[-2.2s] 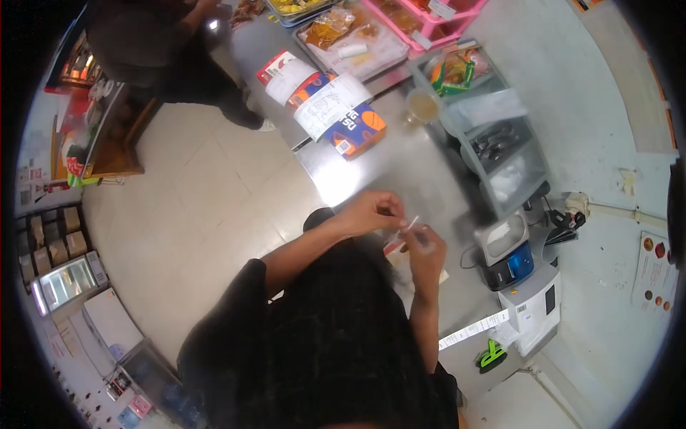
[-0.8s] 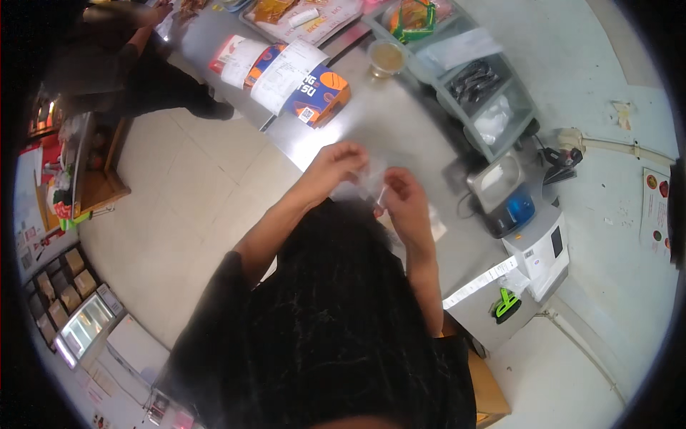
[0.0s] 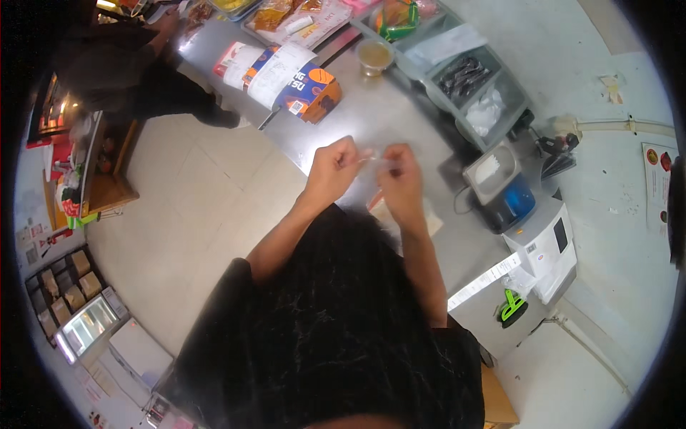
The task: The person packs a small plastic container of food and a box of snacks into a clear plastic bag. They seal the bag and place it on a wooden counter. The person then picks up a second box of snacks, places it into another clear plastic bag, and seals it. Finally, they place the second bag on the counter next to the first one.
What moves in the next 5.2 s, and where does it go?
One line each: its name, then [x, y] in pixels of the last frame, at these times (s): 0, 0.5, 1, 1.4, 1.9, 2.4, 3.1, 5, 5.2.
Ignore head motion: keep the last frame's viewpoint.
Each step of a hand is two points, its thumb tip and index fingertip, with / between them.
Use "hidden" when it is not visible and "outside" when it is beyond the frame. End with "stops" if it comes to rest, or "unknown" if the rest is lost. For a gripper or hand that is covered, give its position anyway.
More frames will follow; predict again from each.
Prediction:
small clear plastic bag: [371, 163] [381, 157] [383, 185] [378, 199] [380, 206] [374, 208] [389, 169] [367, 189] [377, 188]
left hand: [362, 157]/[347, 165] [367, 151]/[365, 138] [366, 179]/[376, 171] [373, 189]/[370, 180] [367, 190]/[363, 187] [368, 197]/[361, 192] [336, 149]/[330, 133] [341, 163]/[349, 168] [350, 174]/[359, 173]
right hand: [380, 166]/[385, 158] [389, 164]/[397, 155] [391, 191]/[391, 181] [398, 195]/[400, 187] [401, 199]/[402, 192] [392, 211]/[396, 196] [438, 182]/[449, 173] [401, 198]/[390, 199] [413, 188]/[400, 191]

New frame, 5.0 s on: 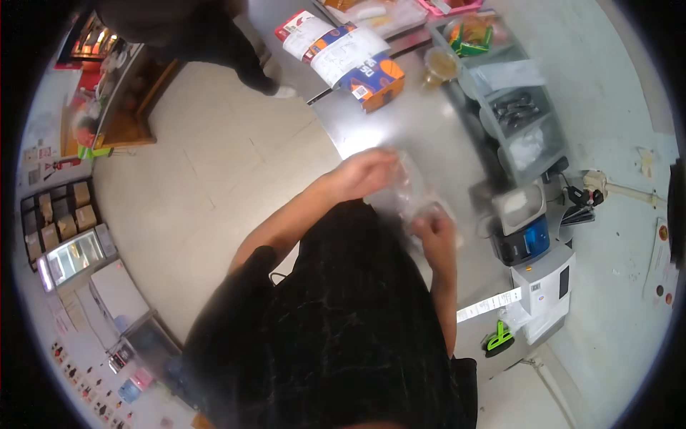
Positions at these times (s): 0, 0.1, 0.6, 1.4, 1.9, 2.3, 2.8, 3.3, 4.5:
small clear plastic bag: [409, 191] [420, 192] [433, 180] [425, 168] [428, 164] [429, 159] [452, 165] [420, 154] [415, 164]
small lidded plastic cup of food: [439, 65] [439, 65] [439, 65] [439, 65] [439, 65] [439, 65] [439, 65] [439, 65] [468, 144]
left hand: [392, 159]/[398, 166] [399, 172]/[407, 173] [408, 178]/[413, 166] [418, 134]/[402, 132] [412, 150]/[410, 142] [414, 131]/[425, 137] [424, 154]/[435, 149] [405, 157]/[416, 136] [408, 146]/[423, 139]
right hand: [439, 207]/[428, 206] [452, 200]/[439, 201] [456, 184]/[461, 193] [443, 187]/[459, 178] [447, 178]/[453, 179] [458, 166]/[463, 169] [464, 174]/[472, 164] [418, 162]/[429, 155] [451, 146]/[481, 136]

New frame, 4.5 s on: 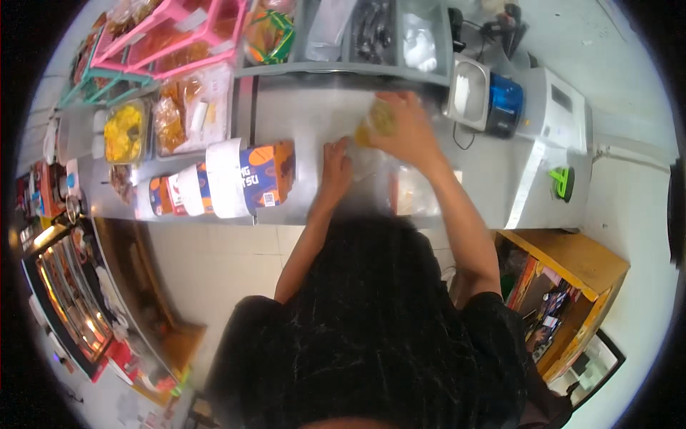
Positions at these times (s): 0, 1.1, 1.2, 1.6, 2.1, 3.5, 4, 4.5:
small clear plastic bag: [364, 163] [358, 153] [361, 153] [360, 137] [363, 137] [377, 111] [373, 129] [392, 125]
small lidded plastic cup of food: [377, 121] [356, 147] [359, 146] [358, 138] [358, 137] hidden [371, 136] [391, 133]
left hand: [345, 158]/[347, 139] [329, 152]/[329, 153] [331, 150]/[332, 151] [331, 135]/[332, 132] [340, 135]/[342, 132] [378, 130]/[363, 91] [395, 142]/[349, 104] [371, 125]/[370, 121]
right hand: [368, 136]/[378, 96] [386, 137]/[386, 133] [387, 136]/[390, 129] [396, 124]/[409, 103] [389, 126]/[393, 128] [380, 117]/[385, 90] [372, 116]/[370, 97] [408, 118]/[411, 96]

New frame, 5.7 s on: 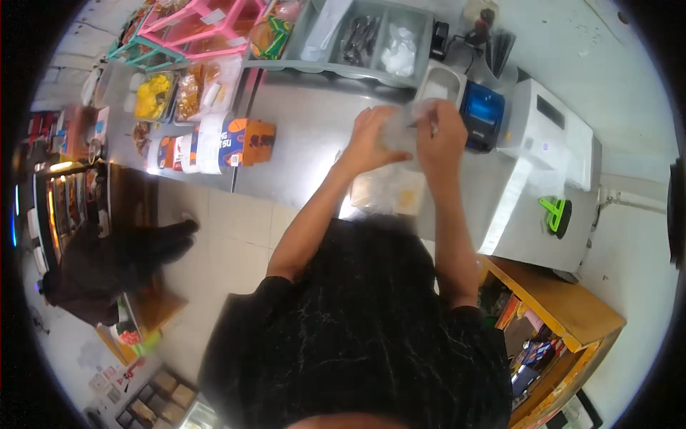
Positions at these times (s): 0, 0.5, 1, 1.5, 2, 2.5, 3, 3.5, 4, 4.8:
small clear plastic bag: [401, 129] [396, 134] [388, 132] [376, 134] [369, 133] [377, 129] [380, 132] [379, 130] [376, 129] [384, 126]
small lidded plastic cup of food: [398, 134] [381, 143] [380, 143] [374, 140] [372, 141] [377, 140] stops
left hand: [403, 138]/[398, 117] [362, 94]/[374, 107] [383, 113]/[376, 102] [369, 100]/[376, 110] [348, 96]/[361, 102] [352, 102]/[356, 100] [380, 99]/[379, 94] [371, 89]/[371, 86] [364, 95]/[355, 79] [392, 117]/[388, 109]
right hand: [419, 111]/[424, 109] [416, 94]/[412, 86] [392, 94]/[384, 90] [388, 111]/[382, 103] [400, 132]/[392, 121] [404, 114]/[407, 119] [399, 107]/[394, 110] [384, 108]/[386, 104] [407, 95]/[406, 104] [393, 101]/[397, 106]

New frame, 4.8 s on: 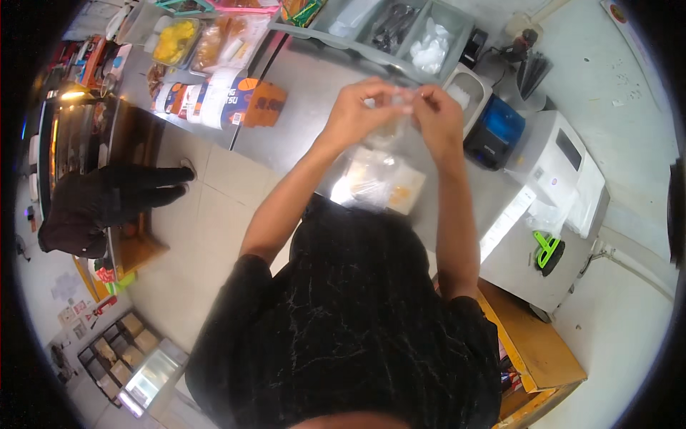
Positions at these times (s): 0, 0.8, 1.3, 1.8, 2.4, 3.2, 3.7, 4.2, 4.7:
small clear plastic bag: [390, 116] [389, 118] [375, 126] [386, 117] stops
left hand: [403, 110]/[401, 100] [395, 89]/[396, 91] [365, 108]/[365, 117] [351, 157]/[352, 148] [365, 180]/[363, 155] [360, 146]/[363, 138] [401, 161]/[392, 143] [395, 167]/[401, 151] [402, 170]/[402, 159]
right hand: [408, 93]/[411, 99] [410, 104]/[414, 95] [453, 95]/[453, 97] [453, 87]/[457, 89] [435, 147]/[438, 144] [410, 156]/[415, 163] [386, 170]/[389, 166] [402, 159]/[411, 160] [413, 162]/[424, 157]

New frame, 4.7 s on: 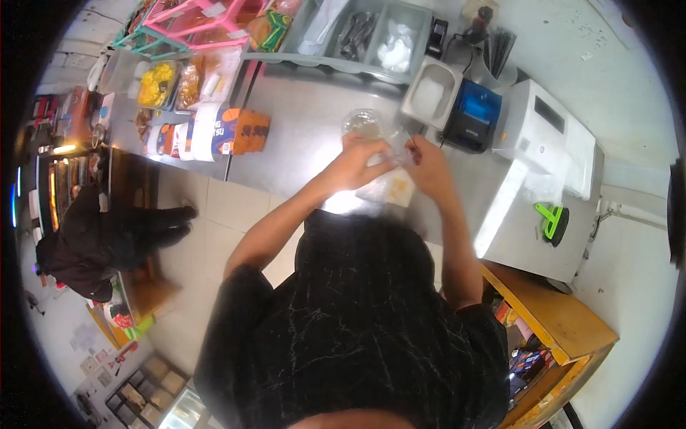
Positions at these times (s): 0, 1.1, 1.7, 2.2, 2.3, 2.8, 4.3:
left hand: [389, 169]/[387, 159] [379, 141]/[391, 149] [379, 149]/[377, 143] [365, 145]/[370, 139] [368, 140]/[376, 132] [389, 134]/[392, 127] [389, 149]/[389, 137]
right hand: [399, 159]/[409, 153] [428, 156]/[423, 159] [408, 153]/[403, 154] [401, 154]/[401, 148] [402, 152]/[403, 147] [409, 143]/[409, 139] [406, 154]/[403, 150]

